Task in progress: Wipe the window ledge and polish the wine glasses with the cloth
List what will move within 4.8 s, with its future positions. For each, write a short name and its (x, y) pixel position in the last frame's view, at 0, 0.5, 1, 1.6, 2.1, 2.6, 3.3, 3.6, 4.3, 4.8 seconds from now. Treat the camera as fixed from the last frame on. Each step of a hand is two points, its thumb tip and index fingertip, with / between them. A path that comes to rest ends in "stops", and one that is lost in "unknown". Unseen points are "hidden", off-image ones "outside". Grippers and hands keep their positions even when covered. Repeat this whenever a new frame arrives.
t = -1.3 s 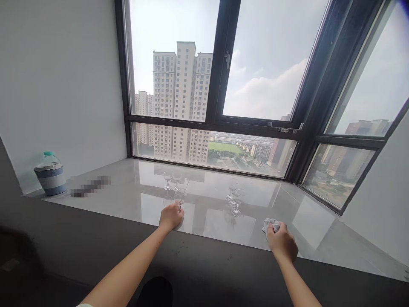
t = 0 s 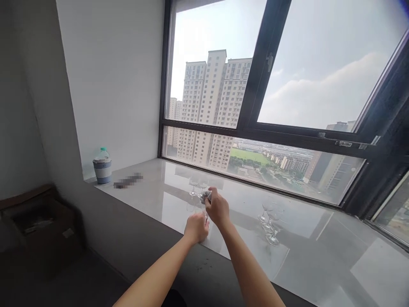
grey cloth: (206, 196) (202, 199) (204, 202) (205, 204) (201, 200) (198, 203) (203, 219) (204, 220) (291, 263) (304, 257)
clear wine glass: (206, 212) (206, 216) (207, 212) (206, 211) (204, 215) (199, 210) (198, 207) (197, 206) (199, 206) (201, 207)
left hand: (207, 221)/(206, 219) (206, 220)/(207, 218) (207, 220)/(206, 216) (207, 220)/(206, 217) (205, 218)/(204, 223) (203, 219)/(203, 222) (200, 207)/(202, 212) (198, 206)/(200, 213) (201, 208)/(202, 213) (202, 210)/(202, 213)
right hand: (208, 197)/(209, 190) (198, 194)/(207, 184) (199, 190)/(205, 186) (200, 192)/(201, 195) (198, 194)/(200, 189) (205, 194)/(200, 191) (207, 206)/(212, 201) (207, 209)/(212, 202) (303, 272)/(286, 247) (314, 268)/(324, 250)

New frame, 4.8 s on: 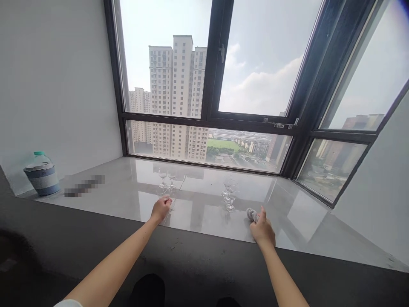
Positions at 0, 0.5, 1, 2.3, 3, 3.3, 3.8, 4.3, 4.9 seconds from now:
clear wine glass: (168, 197) (174, 200) (202, 192) (217, 183) stops
clear wine glass: (172, 180) (172, 180) (172, 180) (172, 180) (172, 180) (172, 180) (172, 177) (182, 183) (183, 197)
left hand: (172, 199)/(172, 203) (177, 203)/(175, 208) (202, 201)/(201, 204) (217, 194)/(212, 189) (180, 189)/(177, 191) (173, 186)/(173, 184) (179, 188)/(177, 183) (181, 191)/(181, 194) (185, 209)/(185, 214)

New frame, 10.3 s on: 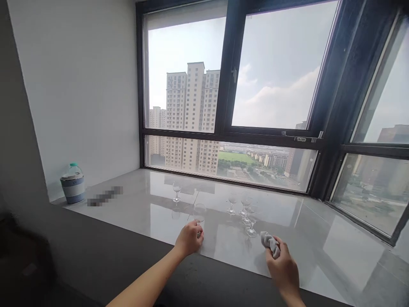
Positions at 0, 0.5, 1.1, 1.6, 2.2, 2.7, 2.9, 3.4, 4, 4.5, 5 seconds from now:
grey cloth: (270, 243) (192, 202) (192, 207) (192, 205) (192, 208) (192, 210) (192, 207) (196, 221) (223, 237) (268, 240) (267, 242)
clear wine glass: (199, 217) (198, 221) (197, 225) (197, 223) (193, 224) (192, 219) (191, 217) (181, 212) (182, 211) (186, 214) (193, 214)
left hand: (200, 232)/(202, 235) (200, 234)/(201, 235) (200, 234)/(203, 233) (200, 233)/(201, 234) (197, 224)/(199, 223) unknown
right hand: (269, 245)/(271, 236) (200, 206)/(197, 194) (186, 204)/(197, 190) (189, 203)/(196, 194) (192, 200)/(200, 194) (188, 207)/(192, 196) (190, 206)/(194, 195) (200, 214)/(207, 206) (230, 236)/(231, 223) (279, 248)/(278, 230) (268, 243)/(276, 233)

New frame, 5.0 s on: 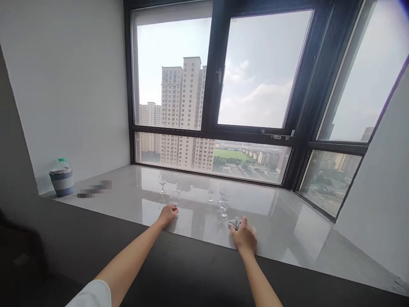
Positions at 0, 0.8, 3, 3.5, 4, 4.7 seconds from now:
grey cloth: (236, 224) (238, 221) (234, 223) (234, 223) (235, 222) (210, 189)
clear wine glass: (174, 202) (212, 196) (211, 200) (211, 200) (211, 200) hidden
clear wine glass: (162, 183) (162, 183) (170, 186) (183, 204) (198, 207) (199, 208)
left hand: (179, 211)/(178, 213) (213, 205)/(209, 204) (174, 196)/(171, 196) (184, 212)/(182, 216) (200, 219)/(198, 222) (199, 218)/(197, 220)
right hand: (236, 224)/(244, 217) (237, 224)/(242, 217) (238, 224)/(241, 219) (239, 223)/(240, 219) (240, 223)/(244, 217) (214, 198)/(218, 185)

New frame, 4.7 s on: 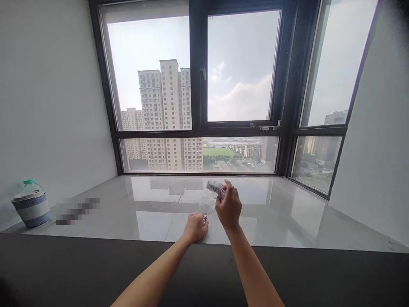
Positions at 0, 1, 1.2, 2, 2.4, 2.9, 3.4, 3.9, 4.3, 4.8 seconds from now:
grey cloth: (217, 188) (200, 200) (199, 201) hidden hidden hidden (202, 195) (203, 199) (207, 198) (216, 204)
right hand: (222, 198)/(224, 183) (208, 199)/(204, 189) (201, 199)/(203, 186) (195, 197)/(200, 190) (196, 196)/(201, 189) (199, 196)/(201, 187) (200, 201)/(201, 189) (199, 207)/(196, 195) (207, 207)/(209, 195) (216, 214)/(222, 203)

